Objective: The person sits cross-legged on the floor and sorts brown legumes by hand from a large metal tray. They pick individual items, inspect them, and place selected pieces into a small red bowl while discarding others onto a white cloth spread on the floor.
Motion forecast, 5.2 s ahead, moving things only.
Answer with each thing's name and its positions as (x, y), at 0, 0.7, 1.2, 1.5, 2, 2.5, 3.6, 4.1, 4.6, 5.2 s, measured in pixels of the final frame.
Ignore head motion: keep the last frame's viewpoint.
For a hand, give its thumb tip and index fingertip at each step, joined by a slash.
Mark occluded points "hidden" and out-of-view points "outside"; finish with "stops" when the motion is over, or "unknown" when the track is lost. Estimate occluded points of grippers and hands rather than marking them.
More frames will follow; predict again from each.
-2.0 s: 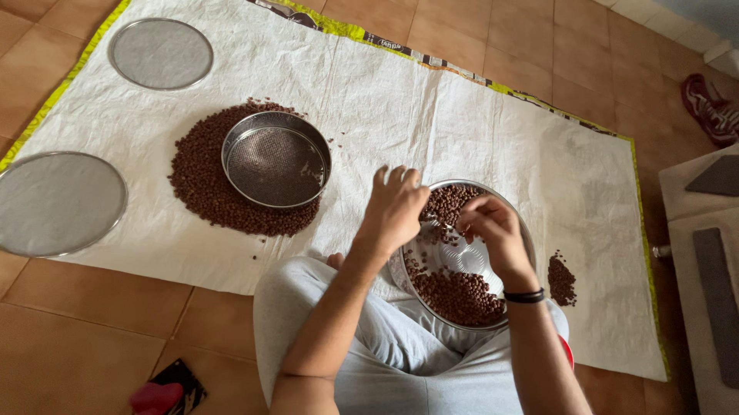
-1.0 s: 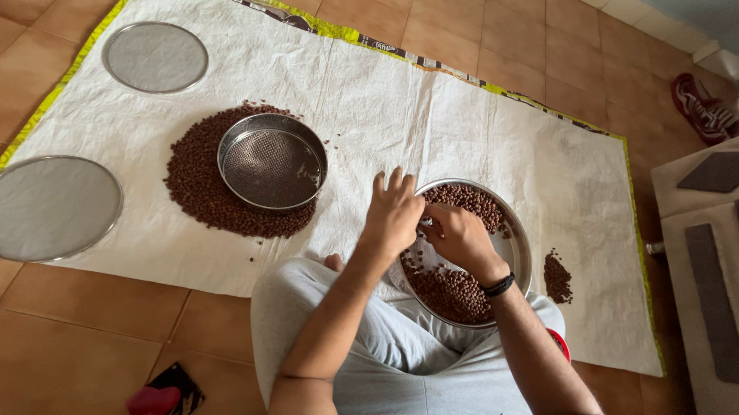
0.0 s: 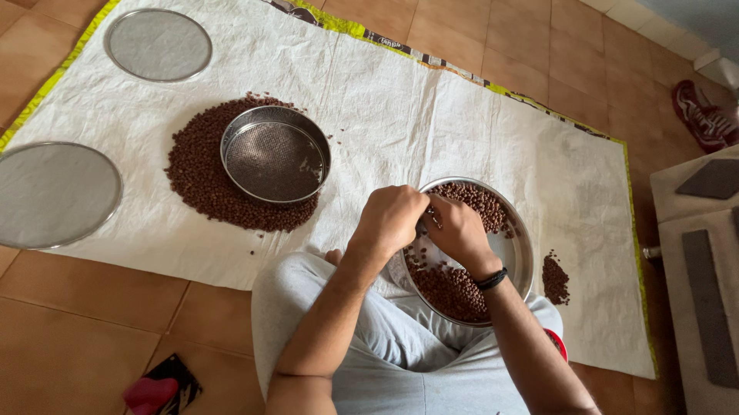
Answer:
left hand: (403, 213)/(408, 210) (404, 216)/(407, 219) (410, 225)/(413, 221) (430, 168)/(431, 175) (446, 190)/(447, 199) (408, 196)/(415, 203) (430, 204)/(428, 207) (436, 184)/(438, 191) (416, 201)/(419, 205) (443, 206)/(439, 207)
right hand: (425, 214)/(424, 203) (448, 213)/(444, 214) (448, 217)/(444, 217) (476, 222)/(469, 228) (448, 225)/(448, 219) (459, 235)/(451, 218) (452, 220)/(451, 219) (447, 223)/(445, 217) (457, 222)/(449, 207) (452, 218)/(450, 213)

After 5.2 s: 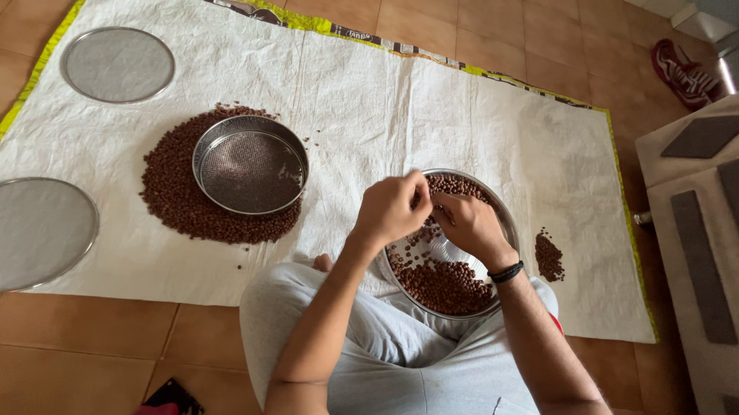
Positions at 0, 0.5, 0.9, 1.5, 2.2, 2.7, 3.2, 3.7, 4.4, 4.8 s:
left hand: (423, 198)/(420, 199) (414, 185)/(410, 189) (398, 194)/(401, 192) (398, 193)/(401, 197) (388, 165)/(394, 175) (412, 185)/(411, 189) (394, 195)/(399, 195) (402, 193)/(409, 195) (419, 207)/(418, 199) (400, 164)/(407, 176)
right hand: (434, 209)/(432, 205) (431, 214)/(431, 210) (437, 206)/(430, 202) (426, 209)/(426, 206) (434, 206)/(432, 201) (426, 207)/(424, 201) (450, 200)/(443, 200) (439, 210)/(429, 200) (440, 213)/(440, 205) (442, 207)/(441, 201)

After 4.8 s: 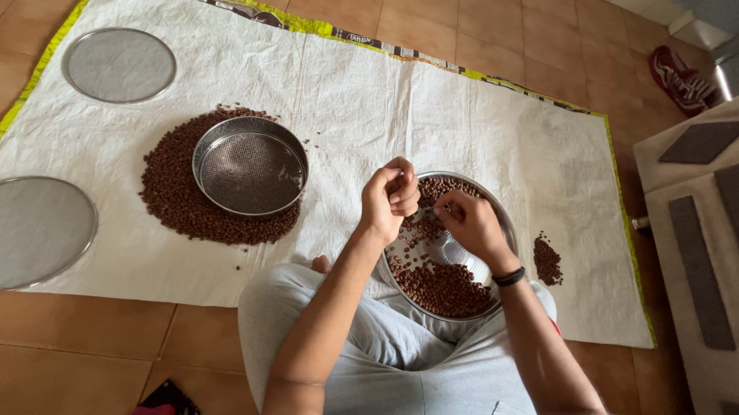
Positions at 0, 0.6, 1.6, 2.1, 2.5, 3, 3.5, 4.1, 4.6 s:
small handful of brown legumes: (393, 187) (363, 189) hidden hidden hidden hidden hidden hidden hidden
left hand: (400, 169)/(407, 181) (362, 164)/(367, 171) (431, 211)/(430, 214) (425, 218)/(427, 219) (427, 215)/(425, 220) (414, 209)/(422, 212) (423, 216)/(425, 218) (424, 210)/(423, 221) (457, 205)/(464, 217)
right hand: (440, 212)/(440, 206) (436, 221)/(435, 213) (445, 227)/(446, 223) (442, 232)/(443, 225) (460, 224)/(459, 222) (443, 230)/(444, 222) (451, 215)/(447, 211) (492, 213)/(490, 212) (512, 226)/(496, 227)

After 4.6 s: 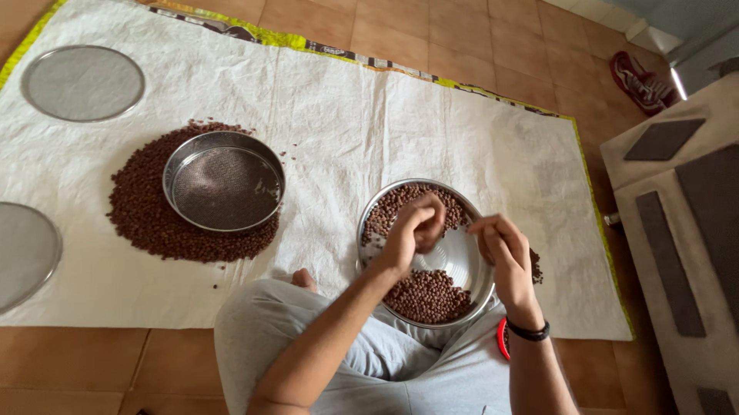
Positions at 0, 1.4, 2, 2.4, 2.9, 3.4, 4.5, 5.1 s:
small handful of brown legumes: hidden (341, 196) (357, 202) (360, 201) (363, 201) (366, 200) hidden hidden
left hand: (432, 211)/(440, 223) (335, 168)/(350, 188) (354, 174)/(372, 193) (418, 196)/(429, 225) (388, 180)/(407, 208) (364, 170)/(380, 195) (311, 157)/(332, 175) (404, 191)/(420, 230)
right hand: (487, 230)/(471, 231) (452, 237)/(448, 228) (446, 236)/(446, 233) (456, 222)/(454, 219) (436, 220)/(433, 216) (428, 229)/(426, 221) (428, 230)/(424, 229) (460, 219)/(459, 209)

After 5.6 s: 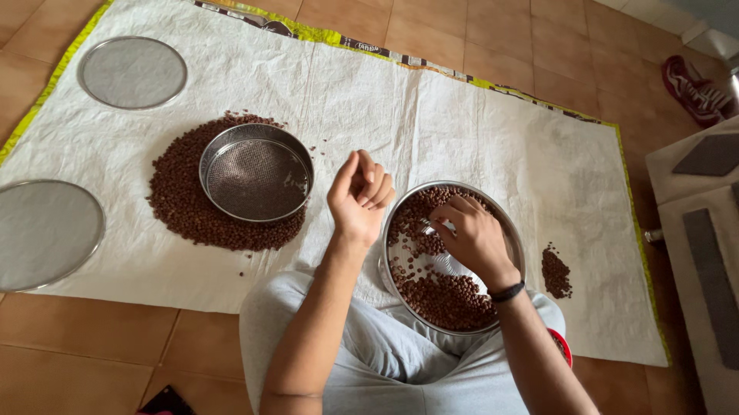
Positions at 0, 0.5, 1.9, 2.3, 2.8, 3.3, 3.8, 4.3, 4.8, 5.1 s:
left hand: (350, 154)/(365, 182) (438, 193)/(445, 235) (349, 148)/(365, 176) (353, 151)/(367, 176) (354, 152)/(367, 176) (360, 152)/(371, 175) (358, 152)/(371, 175) (358, 157)/(373, 181) (559, 365)/(546, 371) outside
right hand: (434, 222)/(437, 218) (469, 214)/(467, 210) (478, 259)/(470, 248) (476, 270)/(460, 261) (449, 272)/(433, 260) (427, 264)/(413, 253) (413, 266)/(398, 260) (434, 267)/(421, 260) (526, 310)/(493, 316) (542, 391)/(521, 390)

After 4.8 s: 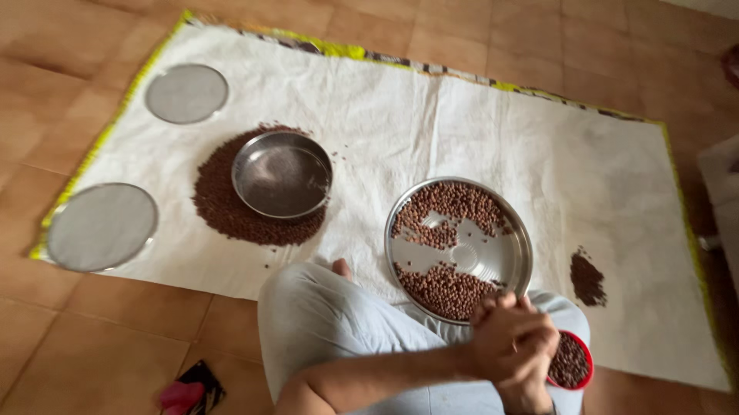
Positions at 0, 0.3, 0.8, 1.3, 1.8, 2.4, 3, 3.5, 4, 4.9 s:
left hand: (567, 357)/(557, 366) outside outside outside (526, 401)/(514, 411) (399, 205)/(399, 199) (399, 221)/(402, 218) (400, 221)/(404, 220) (402, 221)/(409, 202) (405, 229)/(407, 222)
right hand: (541, 307)/(505, 311) (579, 405)/(554, 401) (546, 372)/(533, 382) (623, 334)/(598, 332) (605, 345)/(604, 340) (503, 279)/(493, 265) (422, 215)/(420, 208) (432, 221)/(430, 212) (433, 213)/(431, 211) (423, 232)/(423, 221)

